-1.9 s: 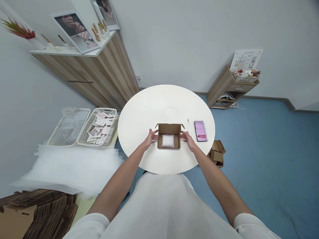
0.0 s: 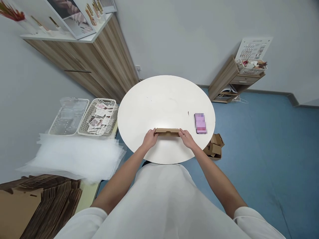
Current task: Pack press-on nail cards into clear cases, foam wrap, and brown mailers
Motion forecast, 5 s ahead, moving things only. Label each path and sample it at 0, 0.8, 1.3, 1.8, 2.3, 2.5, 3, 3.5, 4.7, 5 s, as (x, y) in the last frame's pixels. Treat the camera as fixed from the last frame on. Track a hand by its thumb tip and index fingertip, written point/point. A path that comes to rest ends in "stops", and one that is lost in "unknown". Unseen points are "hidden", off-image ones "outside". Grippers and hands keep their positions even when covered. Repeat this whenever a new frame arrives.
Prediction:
brown cardboard mailer box: (167, 133) (167, 131) (167, 133) (165, 137) (164, 142) (163, 143) (196, 148) (238, 152) hidden hidden
left hand: (157, 134)/(158, 131) (157, 130)/(158, 124) (157, 133)/(156, 130) (154, 144)/(153, 139) (155, 145)/(152, 139) (156, 146)/(154, 139) (189, 150)/(186, 141) (235, 150)/(230, 146) (142, 153)/(142, 151) (124, 157)/(124, 155)
right hand: (180, 132)/(178, 130) (178, 125)/(178, 132) (178, 135)/(178, 129) (174, 146)/(175, 139) (176, 146)/(179, 142) (173, 149)/(176, 143) (205, 157)/(207, 152) (244, 160)/(247, 159) (155, 147)/(154, 145) (140, 145)/(139, 144)

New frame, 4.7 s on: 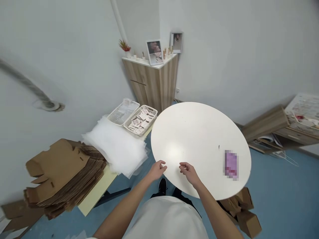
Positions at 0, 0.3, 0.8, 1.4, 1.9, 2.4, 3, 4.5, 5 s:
press-on nail card: hidden hidden hidden (132, 121) (132, 122) (132, 120) (156, 135) (186, 160) (183, 163)
left hand: (166, 167)/(166, 164) (151, 163)/(149, 160) (136, 139)/(135, 138) (134, 124)/(133, 122) (134, 126)/(135, 123) (134, 125)/(130, 122) (152, 134)/(153, 134) (179, 166)/(179, 150) (177, 168)/(181, 155)
right hand: (181, 166)/(179, 164) (168, 157)/(166, 156) (150, 138)/(149, 137) (138, 124)/(136, 122) (137, 126)/(136, 120) (135, 124)/(137, 117) (158, 139)/(162, 141) (190, 161)/(190, 160) (188, 164)/(188, 160)

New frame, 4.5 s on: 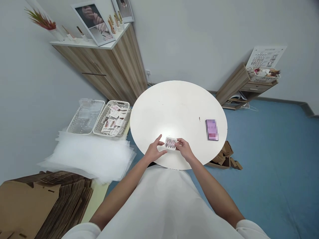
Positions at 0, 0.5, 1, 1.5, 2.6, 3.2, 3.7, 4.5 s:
press-on nail card: (171, 143) (170, 147) (157, 139) (141, 130) (139, 125) stops
left hand: (166, 151)/(162, 136) (166, 154)/(166, 140) (153, 145)/(152, 134) (137, 136)/(138, 128) (137, 134)/(136, 126) (135, 136)/(135, 128) (139, 154)/(139, 148) (89, 160)/(90, 155)
right hand: (175, 144)/(175, 142) (175, 146)/(174, 142) (161, 146)/(161, 134) (145, 136)/(145, 126) (139, 133)/(144, 125) (141, 134)/(144, 128) (146, 146)/(147, 144) (99, 153)/(101, 150)

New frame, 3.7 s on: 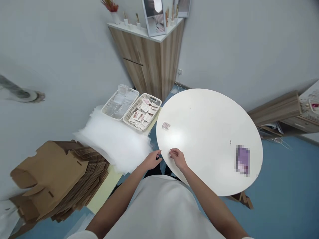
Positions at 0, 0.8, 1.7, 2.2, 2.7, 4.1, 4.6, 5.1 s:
clear hinged plastic case: hidden hidden (131, 97) (128, 101) (125, 136) (204, 165) (207, 167) (204, 165)
left hand: (162, 158)/(162, 151) (118, 148)/(118, 142) (129, 100)/(126, 100) (126, 105)/(120, 103) (117, 136)/(117, 129) (201, 164)/(197, 154) (204, 178)/(204, 154) (201, 176)/(202, 157)
right hand: (171, 152)/(171, 150) (127, 144)/(128, 141) (134, 99)/(134, 94) (131, 102)/(133, 97) (128, 133)/(132, 127) (209, 182)/(210, 168) (210, 179)/(212, 169) (207, 179)/(208, 169)

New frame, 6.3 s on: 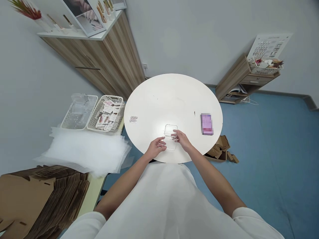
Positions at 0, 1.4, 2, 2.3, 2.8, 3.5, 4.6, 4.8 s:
press-on nail card: (134, 119) (134, 119) (134, 119) (134, 119) (134, 120) (136, 122) (171, 137) (171, 137)
clear hinged plastic case: (170, 138) (170, 134) (171, 132) stops
left hand: (166, 148)/(165, 138) (165, 146)/(165, 139) (161, 143)/(160, 137) (136, 133)/(135, 129) (131, 126)/(130, 116) (133, 127)/(134, 118) (166, 142)/(168, 133) (166, 142)/(167, 132)
right hand: (178, 131)/(173, 132) (175, 145)/(175, 139) (176, 142)/(177, 135) (156, 135)/(156, 128) (137, 124)/(139, 117) (140, 126)/(140, 119) (174, 142)/(174, 133) (174, 142)/(174, 133)

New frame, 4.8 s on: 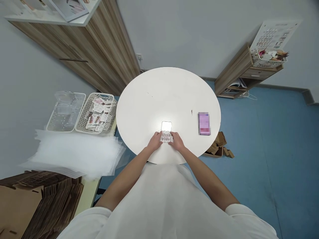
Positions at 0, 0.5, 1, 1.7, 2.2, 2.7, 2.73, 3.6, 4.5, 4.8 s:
press-on nail card: (166, 137) (166, 137) (162, 140) (163, 143) (163, 142) (166, 139) (166, 140) (163, 137) (124, 118) (123, 116)
clear hinged plastic case: (166, 131) (166, 133) (162, 135) (164, 138) (164, 141) (166, 140) (166, 140) (163, 137) (124, 118) (123, 116)
left hand: (162, 143)/(163, 132) (160, 142)/(161, 140) (156, 142)/(157, 139) (156, 146)/(157, 142) (157, 142)/(159, 139) (159, 142)/(160, 139) (159, 142)/(161, 139) (159, 142)/(157, 137) (121, 122)/(121, 119) (120, 120)/(120, 117)
right hand: (170, 143)/(170, 133) (172, 143)/(171, 134) (168, 144)/(168, 136) (170, 133)/(170, 130) (171, 141)/(170, 135) (173, 143)/(173, 137) (173, 143)/(173, 138) (168, 140)/(170, 135) (126, 124)/(130, 118) (125, 123)/(128, 116)

